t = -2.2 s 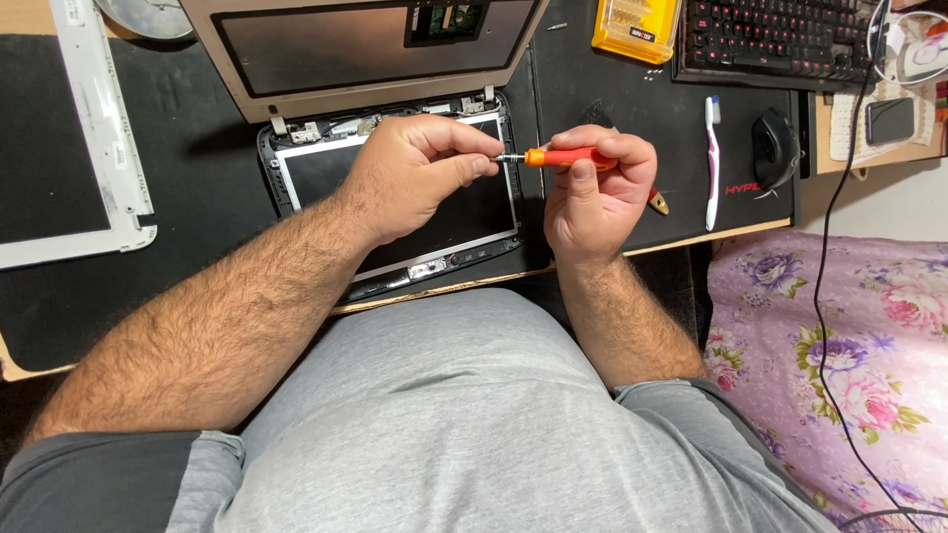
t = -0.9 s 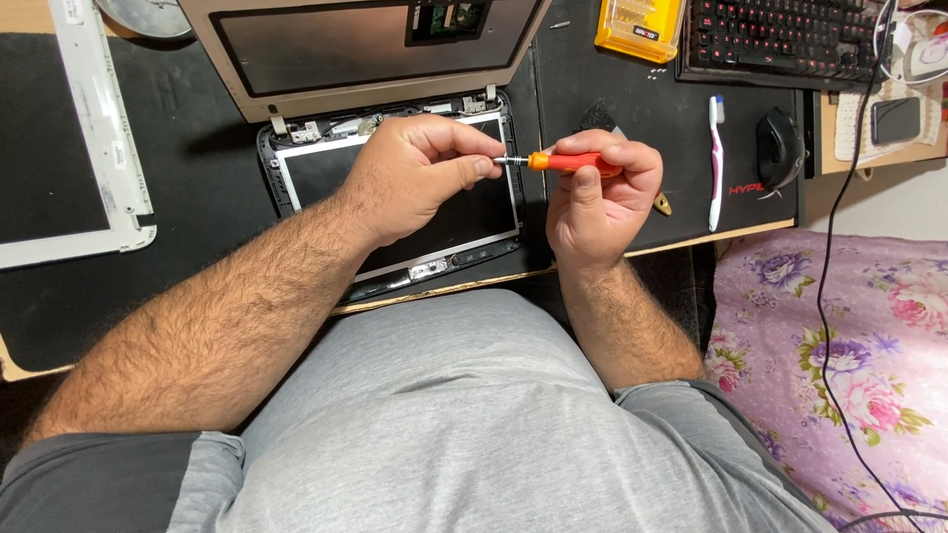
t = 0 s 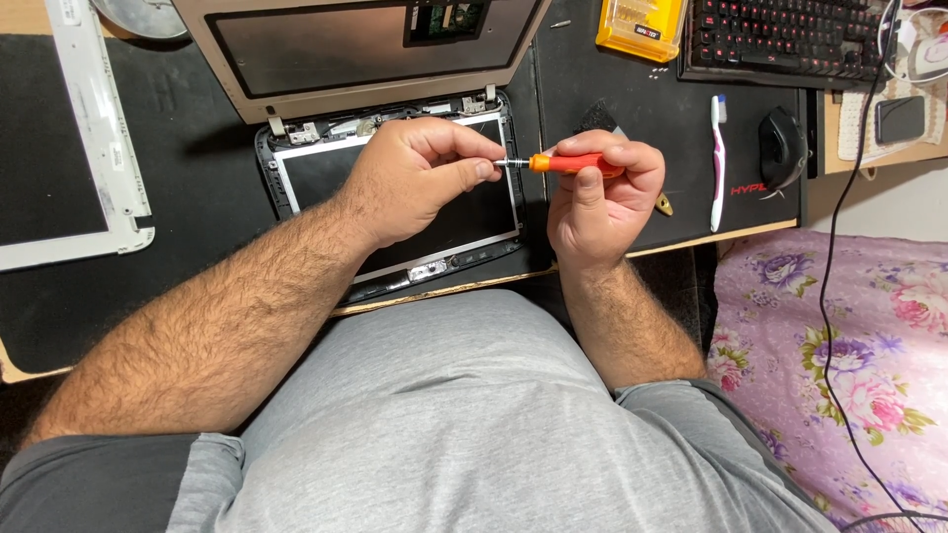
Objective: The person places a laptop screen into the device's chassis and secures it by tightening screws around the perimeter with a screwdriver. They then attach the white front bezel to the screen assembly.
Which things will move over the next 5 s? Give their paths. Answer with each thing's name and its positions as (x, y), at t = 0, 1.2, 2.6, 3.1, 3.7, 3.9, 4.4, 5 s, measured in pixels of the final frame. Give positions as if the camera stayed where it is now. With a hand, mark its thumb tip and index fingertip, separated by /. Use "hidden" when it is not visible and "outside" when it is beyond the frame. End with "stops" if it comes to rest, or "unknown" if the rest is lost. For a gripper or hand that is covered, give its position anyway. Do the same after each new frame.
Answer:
red and orange screwdriver: (561, 163) (560, 176) (560, 190) (575, 212) (559, 226) (556, 226) stops
left hand: (489, 164)/(504, 147) (493, 170)/(502, 168) (493, 187)/(502, 188) (494, 213)/(501, 185) (477, 237)/(494, 204) stops
right hand: (596, 168)/(619, 159) (582, 188)/(609, 175) (568, 212)/(609, 161) (580, 225)/(616, 190) (556, 228)/(575, 210) (553, 229)/(568, 210) (549, 228)/(563, 212) (549, 231)/(568, 224)

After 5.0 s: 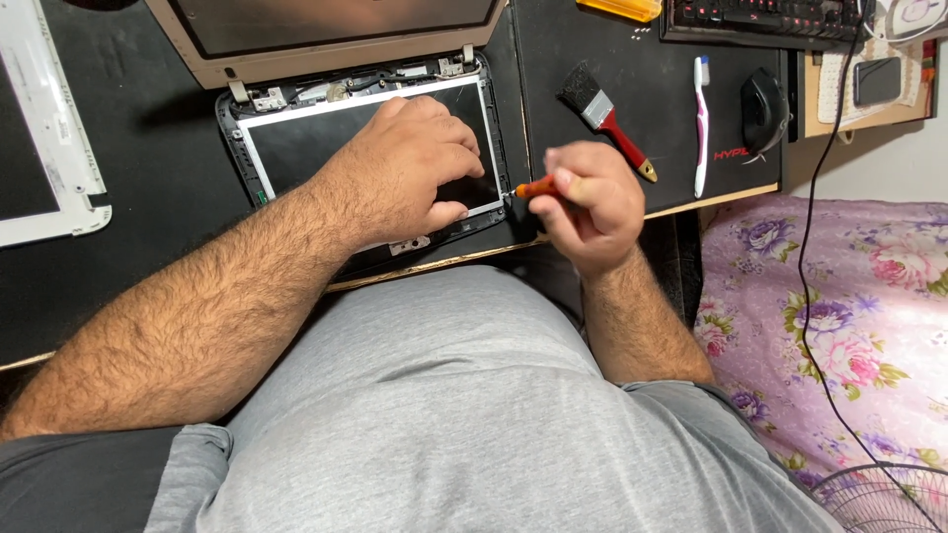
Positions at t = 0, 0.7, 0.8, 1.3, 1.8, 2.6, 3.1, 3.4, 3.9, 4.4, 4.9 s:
right hand: (537, 197)/(557, 190) (526, 184)/(561, 196) (530, 190)/(555, 164) (526, 190)/(552, 189) (522, 182)/(560, 192) (524, 195)/(537, 197) (510, 199)/(529, 197) (504, 196)/(524, 189) (527, 191)/(551, 177) (518, 197)/(535, 192) (520, 191)/(546, 187)

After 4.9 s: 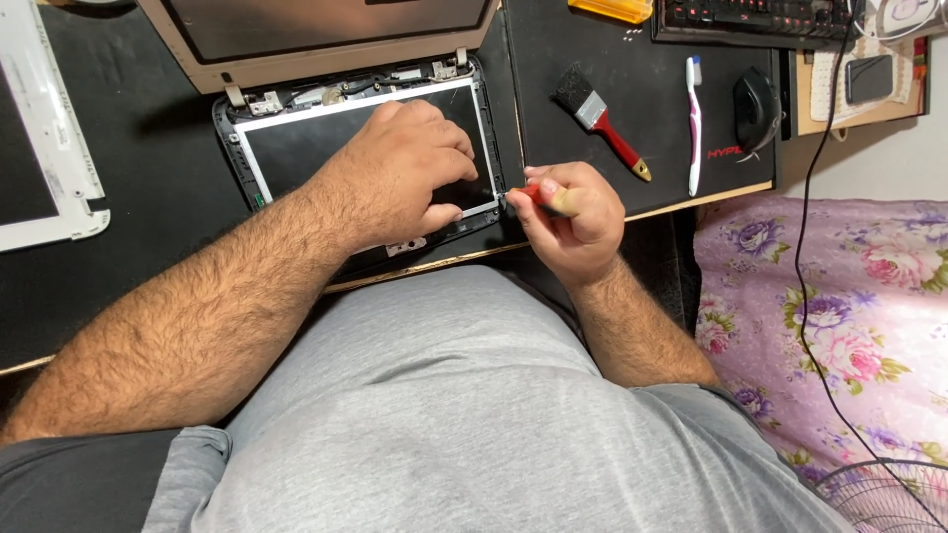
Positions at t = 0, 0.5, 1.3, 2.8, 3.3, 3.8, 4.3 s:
red and orange screwdriver: (530, 194) (544, 188) (684, 63) (570, 118) (546, 133) (544, 142) (544, 144)
left hand: (460, 213)/(463, 178) (461, 224)/(463, 188) (458, 229)/(475, 190) (488, 188)/(500, 142) (474, 164)/(468, 143) (482, 155)/(484, 146) (478, 154)/(477, 155)
right hand: (513, 193)/(538, 188) (527, 192)/(564, 185) (689, 63)/(697, 66) (591, 116)/(615, 122) (571, 126)/(593, 126) (570, 132)/(592, 132) (569, 135)/(591, 136)

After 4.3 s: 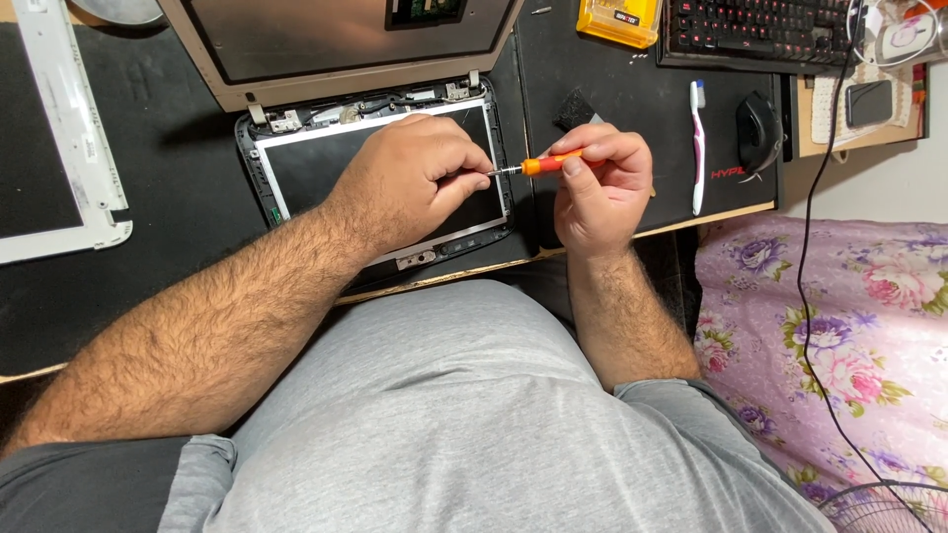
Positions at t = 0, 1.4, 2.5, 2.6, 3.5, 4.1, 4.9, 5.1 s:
red and orange screwdriver: (550, 164) (549, 168) (550, 169) (549, 169) (546, 176) (540, 175) stops
right hand: (575, 156)/(596, 157) (572, 165)/(593, 170) (569, 170)/(591, 175) (569, 170)/(590, 175) (561, 178)/(578, 186) (555, 181)/(574, 189) (549, 178)/(568, 183) (548, 180)/(574, 179)

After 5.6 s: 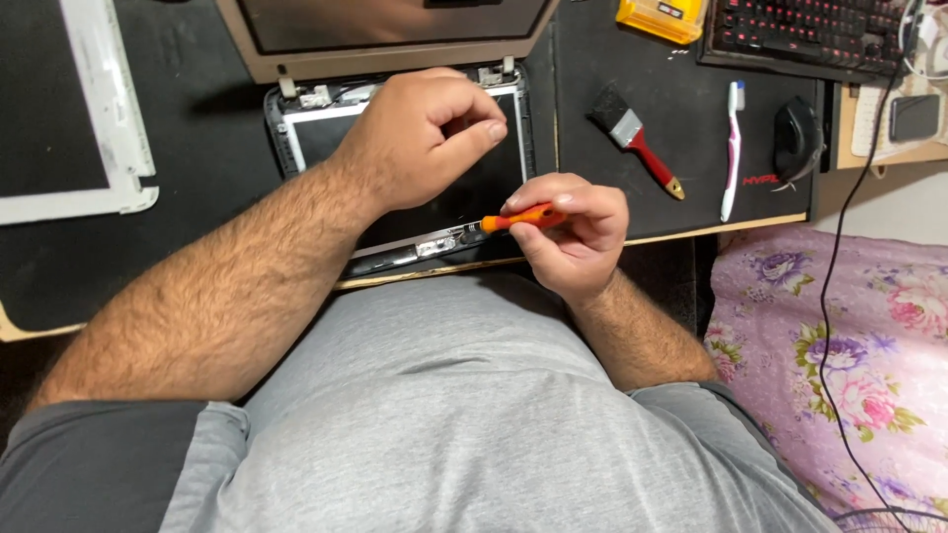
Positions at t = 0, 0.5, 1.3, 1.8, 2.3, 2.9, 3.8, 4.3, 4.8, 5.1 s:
red and orange screwdriver: (514, 219) (496, 228) (565, 196) (427, 262) (320, 265) (278, 281) (296, 288) (305, 292) (299, 299) (310, 294)
left hand: (498, 126)/(499, 135) (501, 129)/(494, 141) (501, 125)/(491, 137) (414, 146)/(404, 165) (282, 276)/(276, 251) (329, 289)/(305, 252) (349, 288)/(319, 286) (355, 287)/(325, 259) (342, 264)/(328, 271) (288, 255)/(293, 223)
right hand: (517, 227)/(560, 204) (505, 232)/(524, 225) (589, 197)/(617, 188) (443, 266)/(445, 258) (336, 268)/(333, 268) (318, 288)/(278, 276) (291, 326)/(286, 297) (297, 314)/(295, 286) (286, 311)/(284, 290) (321, 322)/(302, 286)

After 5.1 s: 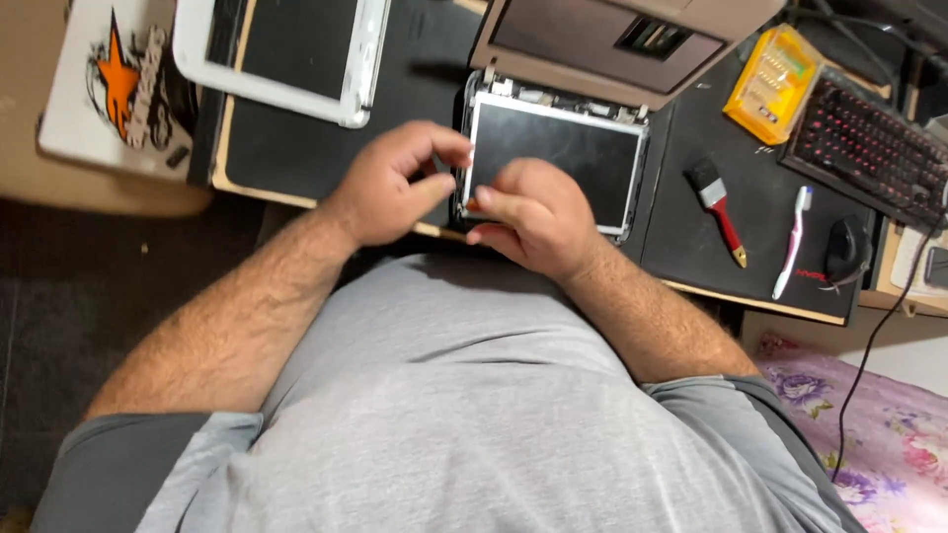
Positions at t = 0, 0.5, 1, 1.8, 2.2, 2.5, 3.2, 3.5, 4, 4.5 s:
red and orange screwdriver: (477, 204) (469, 200) (572, 211) (720, 225) (899, 175) (853, 161) (848, 156) (820, 116) (565, 84) (561, 87)
left hand: (453, 181)/(472, 154) (445, 222)/(454, 197) (458, 218)/(456, 204) (472, 219)/(469, 206) (481, 216)/(485, 214) (468, 224)/(475, 212) (468, 221)/(467, 208) (475, 160)/(480, 152) (491, 138)/(490, 100) (493, 121)/(495, 112)
right hand: (473, 231)/(477, 195) (475, 207)/(472, 201) (476, 208)/(480, 198) (727, 230)/(769, 217) (907, 173)/outside (855, 158)/(893, 151) (847, 149)/(882, 145) (828, 112)/(888, 107) (580, 79)/(598, 55) (574, 82)/(595, 59)

